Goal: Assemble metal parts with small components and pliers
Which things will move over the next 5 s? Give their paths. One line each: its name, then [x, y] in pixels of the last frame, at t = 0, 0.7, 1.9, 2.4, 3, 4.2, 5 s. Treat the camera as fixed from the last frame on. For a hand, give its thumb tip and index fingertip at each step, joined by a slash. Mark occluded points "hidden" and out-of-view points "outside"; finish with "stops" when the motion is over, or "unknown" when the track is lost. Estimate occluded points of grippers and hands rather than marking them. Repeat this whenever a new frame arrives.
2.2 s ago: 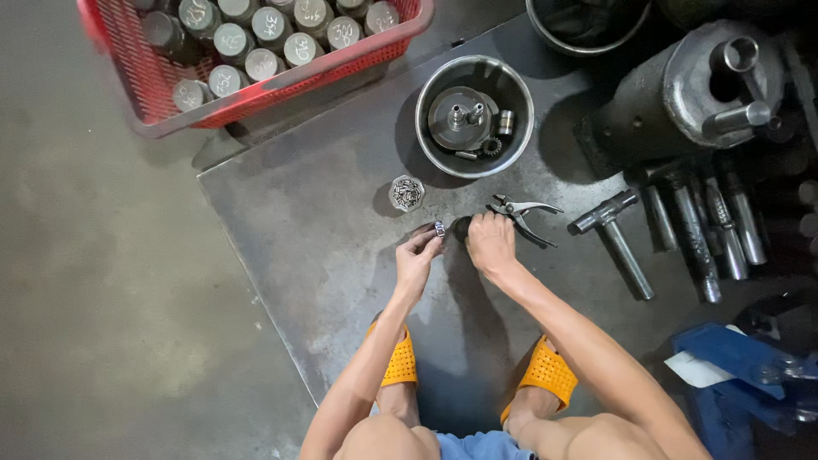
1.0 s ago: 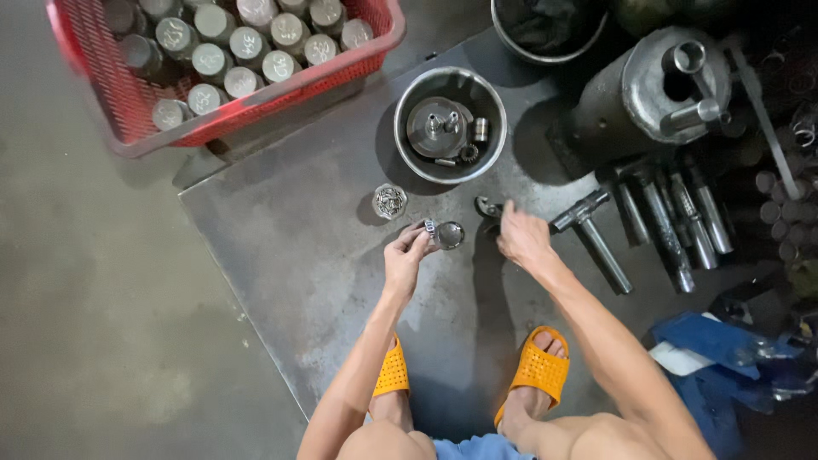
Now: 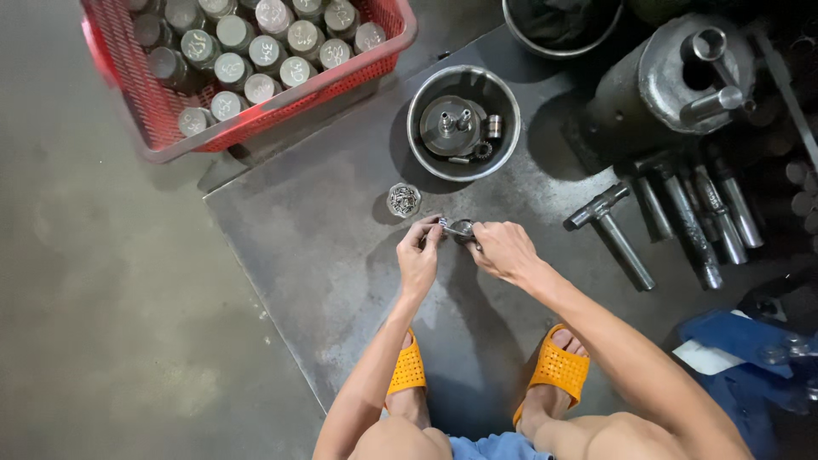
metal pliers: [460, 230] [545, 219] stops
needle bearing cage: [441, 222] [522, 165] [682, 191] [648, 206] [514, 208] [447, 231] [450, 226]
steel connecting rod: [720, 68] [720, 68] [720, 68] [743, 55] [485, 241] [444, 248] [455, 246]
thick steel crank pin: [712, 105] [719, 112] [688, 203] [664, 210] [537, 215] [462, 231] [466, 230]
left hand: [439, 226]/[444, 232] [531, 170]/[536, 179] [748, 164]/[733, 155] [728, 69]/[740, 9] [520, 212]/[522, 206] [427, 235]/[441, 203] [440, 234]/[449, 208]
right hand: [474, 243]/[480, 238] [698, 111]/[759, 101] [688, 201]/[695, 187] [661, 213]/[680, 195] [539, 222]/[548, 196] [455, 242]/[455, 218] [453, 241]/[454, 216]

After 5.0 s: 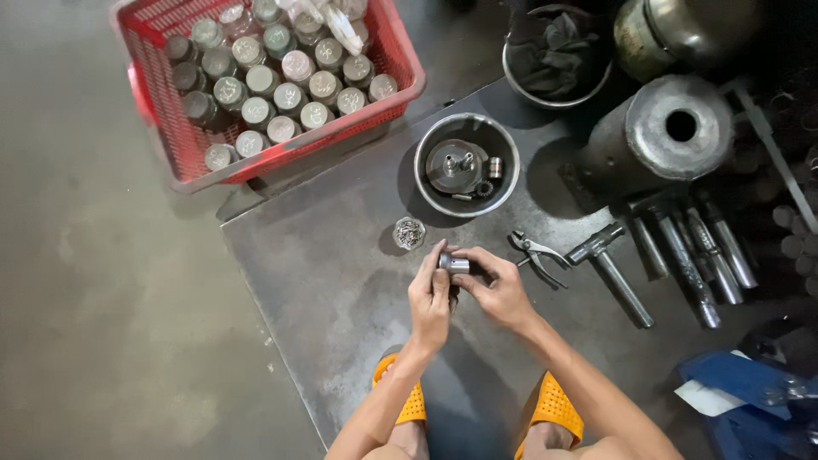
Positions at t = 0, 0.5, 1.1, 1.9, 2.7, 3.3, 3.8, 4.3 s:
needle bearing cage: [446, 262] [499, 280] [529, 294] [662, 153] stops
steel connecting rod: [449, 281] [494, 303] [524, 311] [481, 274] [488, 292] [456, 290] [397, 303] [331, 300]
thick steel crank pin: [460, 266] [517, 280] [552, 293] [714, 147] [705, 155] stops
left hand: [435, 270]/[444, 245] [492, 282]/[496, 313] [530, 301]/[519, 325] [487, 283]/[497, 256] [493, 294]/[490, 285] [462, 285]/[461, 284] [391, 282]/[409, 275] [331, 283]/[349, 279]
right hand: [447, 277]/[449, 253] [505, 292]/[495, 266] [540, 305]/[527, 285] [694, 153]/[706, 133] [510, 293]/[504, 279] [463, 300]/[455, 291] [465, 217]/[465, 215] [462, 203]/[473, 205]

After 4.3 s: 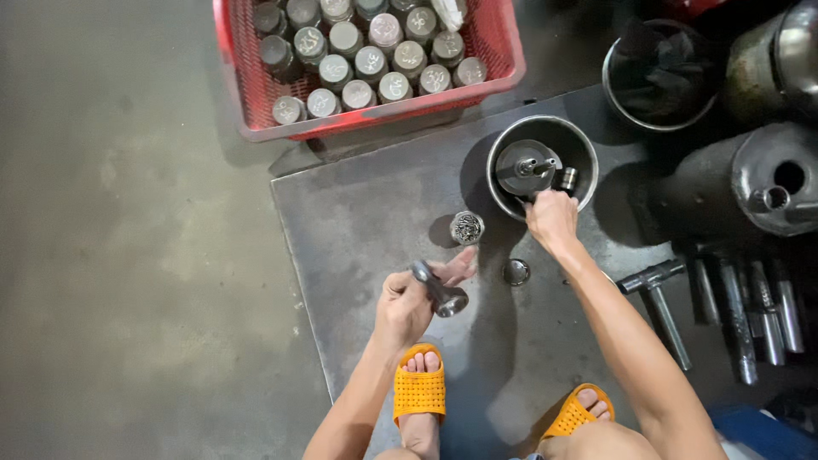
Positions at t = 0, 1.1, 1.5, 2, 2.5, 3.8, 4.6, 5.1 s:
steel connecting rod: [437, 287] [452, 275] [473, 291] [487, 302] [490, 318] [461, 305] [470, 313] [470, 317]
slim steel piston pin: [527, 201] [498, 292] [526, 281] [564, 345] [524, 329] [526, 267] [496, 290] [494, 290]
left hand: [425, 267]/[447, 267] [435, 261]/[442, 255] [451, 296]/[454, 294] [485, 305]/[500, 304] [485, 309]/[502, 307] [451, 290]/[472, 262] [460, 276]/[489, 273] [463, 289]/[487, 281]
right hand: [527, 205]/[537, 210] [500, 285]/[491, 286] [506, 287]/[515, 294] [532, 341]/[547, 327] [503, 337]/[502, 324] [522, 275]/[504, 253] [498, 298]/[499, 290] [497, 309]/[502, 286]

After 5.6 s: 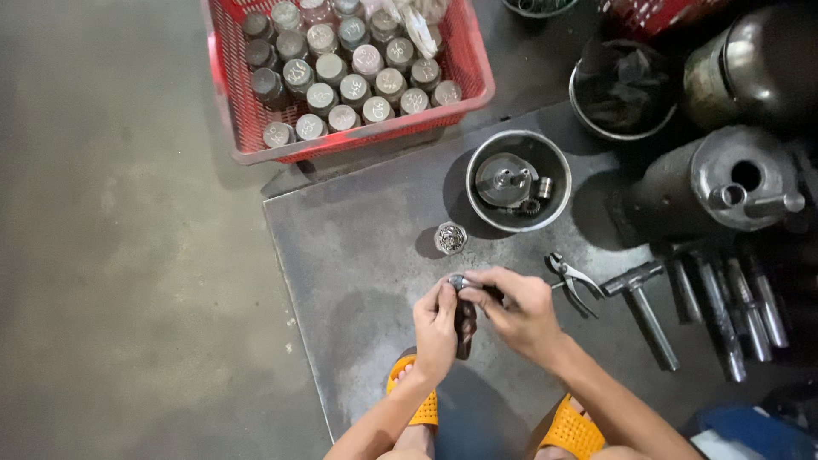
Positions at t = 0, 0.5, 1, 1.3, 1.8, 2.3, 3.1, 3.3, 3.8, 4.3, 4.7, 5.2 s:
steel connecting rod: [461, 316] [458, 322] [466, 325] [461, 326] [465, 338] [451, 344] [463, 329] [461, 326] [467, 313] [467, 311] [468, 309] [476, 343]
slim steel piston pin: [473, 285] [469, 293] [474, 301] [473, 309] [478, 300] [469, 305] [475, 314] [471, 310] [473, 294] [470, 290] [473, 288] [481, 306]
left hand: [450, 284]/[466, 297] [453, 295]/[468, 298] [457, 298]/[460, 324] [491, 330]/[465, 323] [462, 309]/[473, 340] [441, 306]/[456, 342] [496, 353]/[481, 316] [484, 328]/[467, 331] [467, 308]/[469, 329] [466, 308]/[469, 328] [467, 305]/[470, 328] [455, 306]/[494, 343]
right hand: [466, 295]/[468, 279] [476, 304]/[478, 293] [473, 321]/[483, 299] [477, 325]/[463, 268] [482, 317]/[469, 290] [479, 312]/[479, 300] [485, 334]/[452, 296] [479, 326]/[453, 298] [485, 309]/[488, 293] [482, 300]/[485, 289] [486, 300]/[486, 288] [488, 312]/[487, 300]

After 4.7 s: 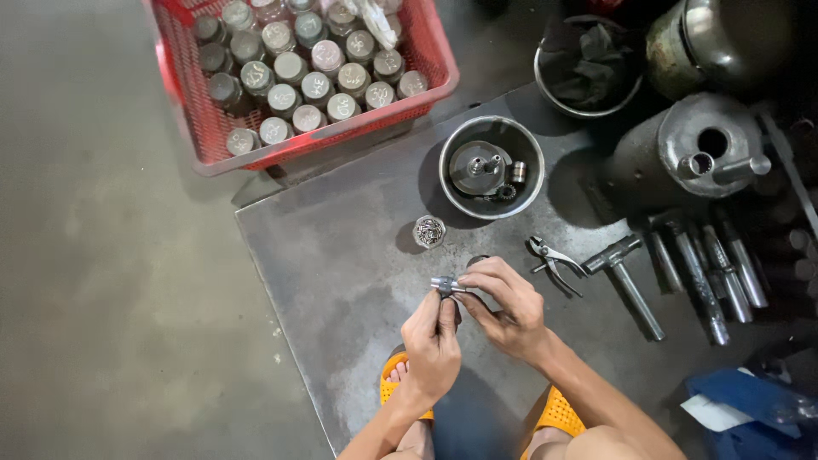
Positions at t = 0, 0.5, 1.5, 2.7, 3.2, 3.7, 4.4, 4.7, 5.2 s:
steel connecting rod: [447, 304] [459, 338] [442, 333] [440, 313] [444, 322] [460, 321] [455, 299] [457, 290] [468, 347]
slim steel piston pin: [449, 284] [459, 301] [454, 297] [458, 305] [458, 310] [474, 318] [460, 282] [462, 270] [477, 312]
left hand: [446, 301]/[451, 323] [435, 303]/[476, 336] [432, 296]/[457, 334] [454, 305]/[464, 304] [463, 334]/[459, 315] [466, 330]/[452, 344] [459, 300]/[462, 320] [459, 288]/[462, 314] [448, 316]/[482, 341]
right hand: [462, 295]/[461, 283] [466, 306]/[464, 294] [461, 301]/[459, 289] [457, 329]/[445, 289] [456, 329]/[437, 302] [477, 342]/[450, 304] [472, 296]/[473, 284] [474, 284]/[473, 273] [486, 317]/[481, 304]

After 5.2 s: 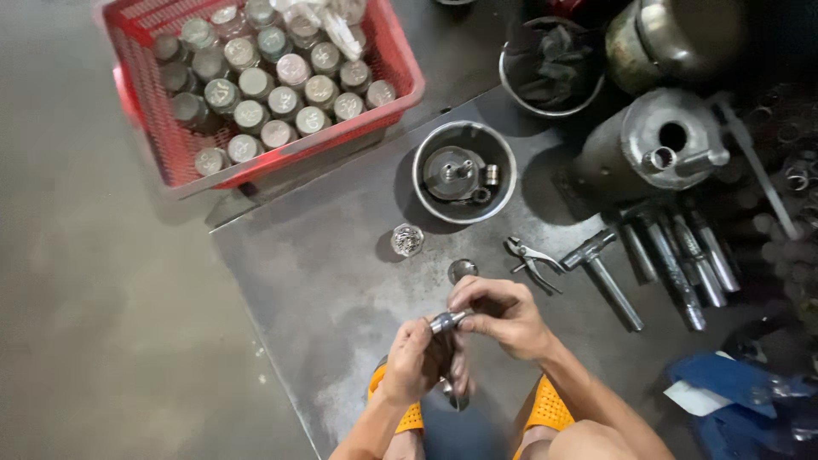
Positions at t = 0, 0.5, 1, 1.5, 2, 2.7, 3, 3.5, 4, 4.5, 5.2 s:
metal pliers: [530, 261] [530, 261] [530, 261] [530, 261] [530, 261] [530, 248] [490, 249] [477, 268] [479, 275] [483, 280] [487, 279]
needle bearing cage: [661, 158] [661, 158] [661, 158] [660, 158] [631, 229] [457, 246] [450, 251] [454, 258] [460, 265] stops
steel connecting rod: [447, 354] [485, 325] [592, 114] [653, 111] [666, 129] [659, 129] stops
slim steel piston pin: [451, 319] [525, 287] [708, 105] [687, 112] stops
left hand: [425, 325]/[461, 347] [488, 291]/[496, 320] [611, 156]/[630, 155] [659, 135]/[678, 136] [636, 179]/[685, 161] [453, 249]/[454, 235] [460, 261]/[451, 240] [461, 264]/[454, 248] [463, 266]/[461, 259] [466, 267]/[466, 263] [472, 271]/[472, 260]
right hand: [461, 324]/[456, 311] [514, 291]/[514, 283] [707, 110]/[705, 96] [678, 175]/[675, 166] [635, 240]/[636, 239] [519, 256]/[522, 253] [492, 258]/[497, 272] [487, 277]/[495, 286] [495, 286]/[496, 283] [498, 289]/[501, 290] [495, 291]/[486, 278]

